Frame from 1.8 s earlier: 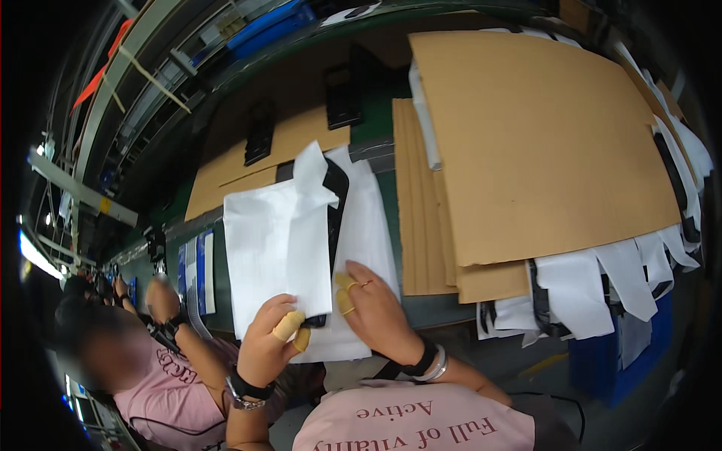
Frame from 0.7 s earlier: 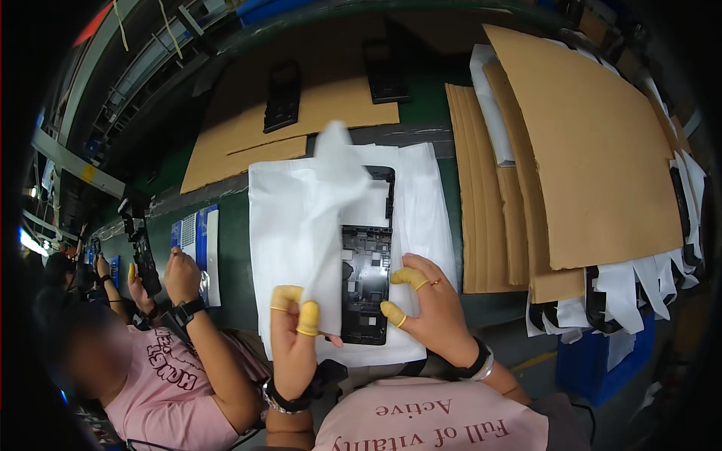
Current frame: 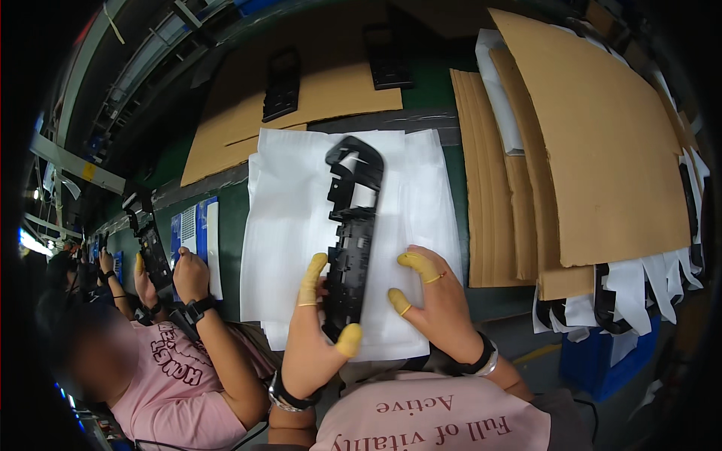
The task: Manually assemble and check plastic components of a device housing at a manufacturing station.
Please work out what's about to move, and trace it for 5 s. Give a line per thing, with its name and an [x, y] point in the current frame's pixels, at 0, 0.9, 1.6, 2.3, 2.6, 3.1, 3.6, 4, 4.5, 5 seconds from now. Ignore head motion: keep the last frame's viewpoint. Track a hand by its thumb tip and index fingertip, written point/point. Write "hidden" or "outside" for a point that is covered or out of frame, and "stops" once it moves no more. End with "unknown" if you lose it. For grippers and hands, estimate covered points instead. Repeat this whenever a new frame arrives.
black plastic housing frame: [351, 237] [300, 256] [297, 133] [325, 74] stops
black plastic housing frame: hidden hidden hidden [690, 214] [690, 214] [685, 231] [384, 171] [383, 235] [386, 231] [362, 220]
white foam wrapping sheet: hidden hidden hidden [697, 208] [697, 208] [692, 215] [420, 195] [338, 223] [330, 231] [330, 231]
left hand: [362, 326]/[321, 258] [212, 316]/[325, 269] [322, 251]/[287, 170] outside [674, 166]/[693, 151] [666, 195]/[662, 169] [378, 299]/[329, 216] [322, 292]/[286, 243] [393, 326]/[364, 272] [351, 323]/[330, 264]
right hand: [395, 293]/[399, 267] [403, 298]/[398, 268] [411, 293]/[403, 267] [387, 293]/[384, 263] [372, 297]/[375, 269] [376, 292]/[376, 262] [382, 296]/[382, 273] [386, 293]/[398, 258] [391, 294]/[405, 262] [402, 286]/[411, 261]

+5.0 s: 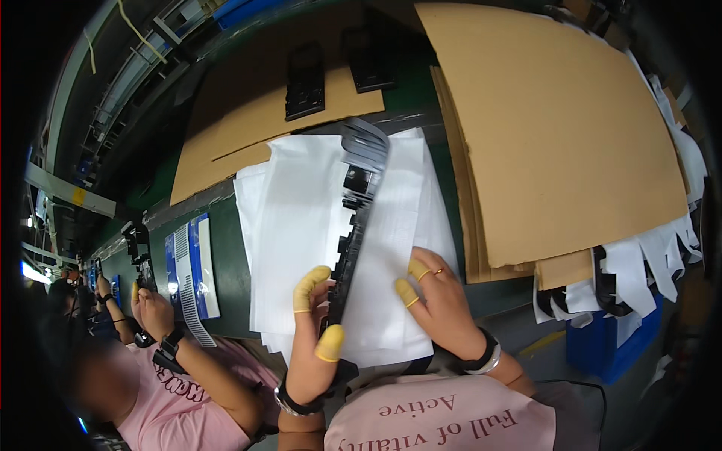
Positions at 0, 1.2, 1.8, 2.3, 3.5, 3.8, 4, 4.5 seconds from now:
black plastic housing frame: [353, 225] [301, 226] [306, 206] [218, 117] [239, 117] stops
white foam wrapping sheet: [322, 242] [322, 242] [322, 242] [322, 242] [362, 247] [369, 251] [355, 248] [325, 252]
stack of white foam sheets: [342, 250] [342, 250] [342, 250] [342, 250] [363, 255] [370, 258] [358, 259] [344, 245]
left hand: [350, 329]/[324, 272] [213, 268]/[310, 219] [343, 325]/[290, 265] [233, 160]/[211, 137] [303, 248]/[308, 240] [317, 267]/[317, 235] [309, 270]/[306, 238] [295, 260]/[299, 230]
right hand: [398, 290]/[405, 264] [430, 286]/[409, 264] [425, 289]/[402, 267] [423, 290]/[409, 271] [406, 284]/[430, 230] [409, 285]/[430, 233] [405, 282]/[423, 232] [390, 285]/[443, 217]

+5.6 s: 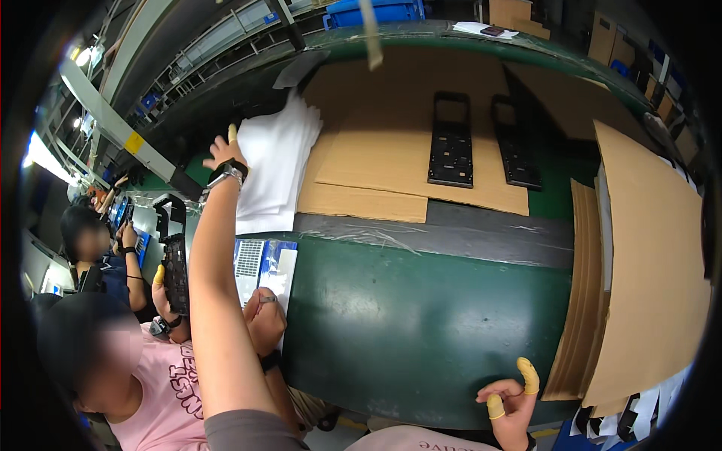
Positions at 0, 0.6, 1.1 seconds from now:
stack of white foam sheets: [271, 167] [265, 166] [254, 164]
left hand: [243, 154]/[236, 129] [282, 183]/[280, 170] [283, 166]/[252, 158]
right hand: [487, 397]/[519, 356] [483, 399]/[507, 361] [480, 400]/[497, 365]

